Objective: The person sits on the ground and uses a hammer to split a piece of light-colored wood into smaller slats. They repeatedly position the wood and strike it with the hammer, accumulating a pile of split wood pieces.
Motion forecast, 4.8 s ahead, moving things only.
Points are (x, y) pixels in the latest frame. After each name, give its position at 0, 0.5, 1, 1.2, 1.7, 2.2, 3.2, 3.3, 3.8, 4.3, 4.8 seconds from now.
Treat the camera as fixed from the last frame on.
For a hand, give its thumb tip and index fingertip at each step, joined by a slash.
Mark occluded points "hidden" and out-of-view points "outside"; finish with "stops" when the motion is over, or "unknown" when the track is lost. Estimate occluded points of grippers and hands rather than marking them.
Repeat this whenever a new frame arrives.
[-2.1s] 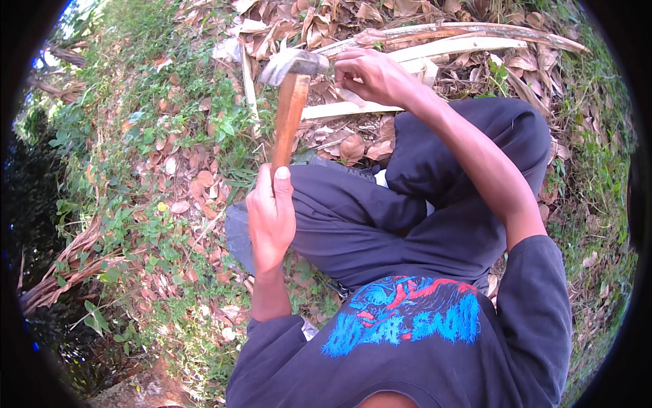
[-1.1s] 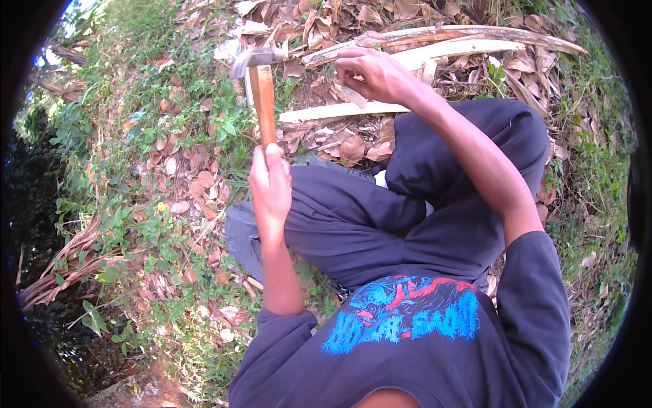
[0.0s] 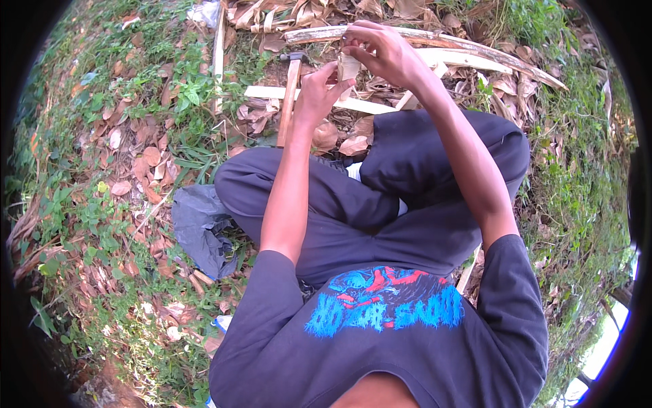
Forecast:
pale wooden slat frame: (350, 86) (349, 84) (358, 82) (358, 80) (359, 80) (361, 77) (361, 75) (361, 74) (360, 77) (366, 75) (386, 67)
left hand: (356, 82)/(346, 70) (336, 111)/(334, 94) (355, 95)/(347, 80) (362, 92)/(354, 82) (357, 91)/(351, 86) (377, 82)/(355, 66) (379, 78)/(357, 68) (379, 77)/(357, 67) (348, 47)/(348, 31) (327, 32)/(333, 37) (333, 51)/(341, 55)
right hand: (347, 50)/(348, 41) (350, 49)/(352, 37) (362, 47)/(364, 38) (359, 42)/(363, 34) (359, 40)/(362, 32) (366, 37)/(368, 31) (364, 45)/(367, 39) (364, 44)/(366, 38) (365, 45)/(365, 35) (370, 36)/(374, 29) (377, 94)/(393, 73)

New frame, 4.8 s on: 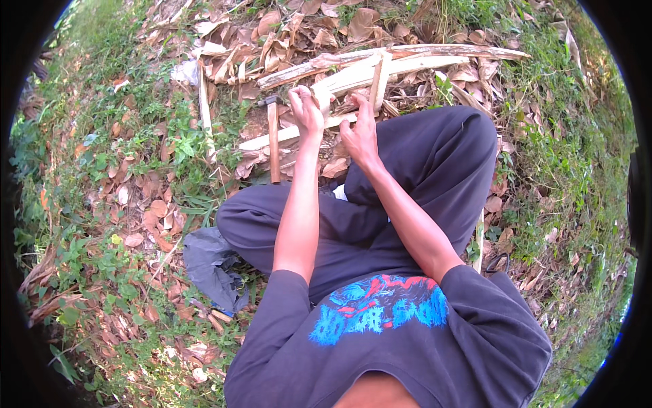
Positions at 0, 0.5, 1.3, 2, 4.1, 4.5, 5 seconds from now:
pale wooden slat frame: (348, 92) (348, 93) (359, 81) (382, 75) (257, 91) (229, 94) (278, 139)
dark gray plastic bag: (214, 268) (214, 268) (214, 268) (209, 245) (255, 340) stops
left hand: (301, 88)/(309, 90) (302, 84)/(301, 88) (187, 195)/(191, 189) (215, 253)/(219, 267) (207, 185)/(213, 201) (193, 171)/(208, 182) (264, 174)/(255, 175)
right hand: (346, 118)/(356, 95) (330, 132)/(338, 112) (325, 89)/(335, 68) (367, 71)/(359, 62) (257, 73)/(262, 67) (236, 68)/(237, 70) (281, 125)/(280, 117)

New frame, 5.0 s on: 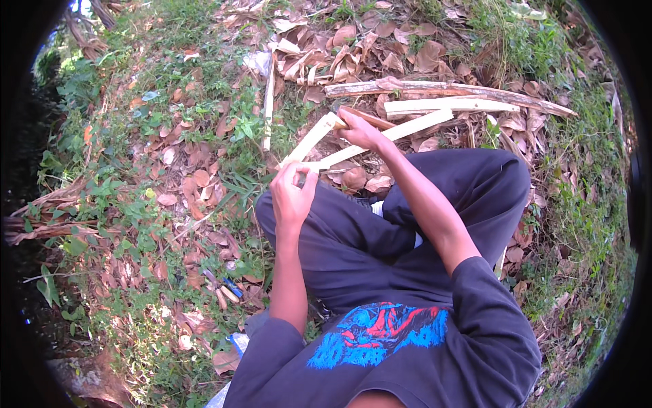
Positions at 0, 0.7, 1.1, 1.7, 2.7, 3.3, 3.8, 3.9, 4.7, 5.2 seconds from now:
pale wooden slat frame: (331, 146) (331, 143) (334, 143) (336, 145) (333, 146) (336, 144) (361, 136) stops
left hand: (313, 172)/(305, 172) (313, 136)/(308, 138) (317, 138)/(311, 140) (318, 140)/(311, 142) (325, 138)/(310, 137) (326, 140)/(319, 138) (352, 128)/(345, 123) (350, 127)/(344, 123) stops
right hand: (337, 134)/(337, 126) (339, 146)/(345, 134) (339, 144)/(344, 135) (349, 151)/(346, 126) (333, 143)/(342, 125) (335, 151)/(349, 131) (357, 130)/(358, 123) (358, 129)/(361, 124) (355, 143)/(357, 134) (353, 138)/(356, 129)

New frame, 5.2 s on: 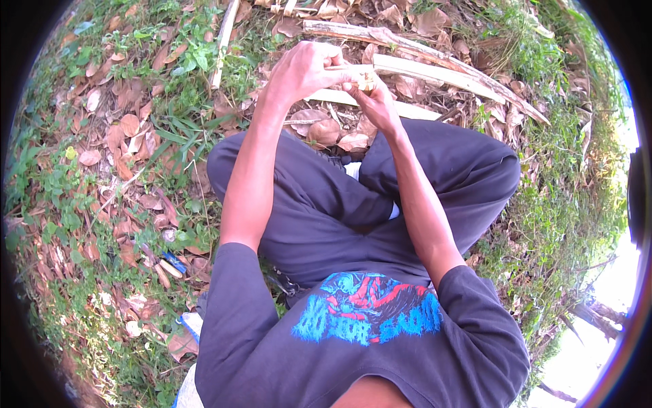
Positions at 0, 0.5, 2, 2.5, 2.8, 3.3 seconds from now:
pale wooden slat frame: (351, 86) (351, 86) (343, 81) (341, 79) (340, 76) (331, 78)
left hand: (350, 75)/(337, 71) (349, 77)/(330, 75) (347, 71)/(327, 72) (347, 72)/(326, 71) (346, 71)/(326, 70) (322, 53)/(327, 52)
right hand: (344, 86)/(346, 75) (358, 96)/(361, 66) (354, 87)/(363, 50) (357, 89)/(367, 76) (357, 86)/(370, 59) (343, 83)/(356, 62)

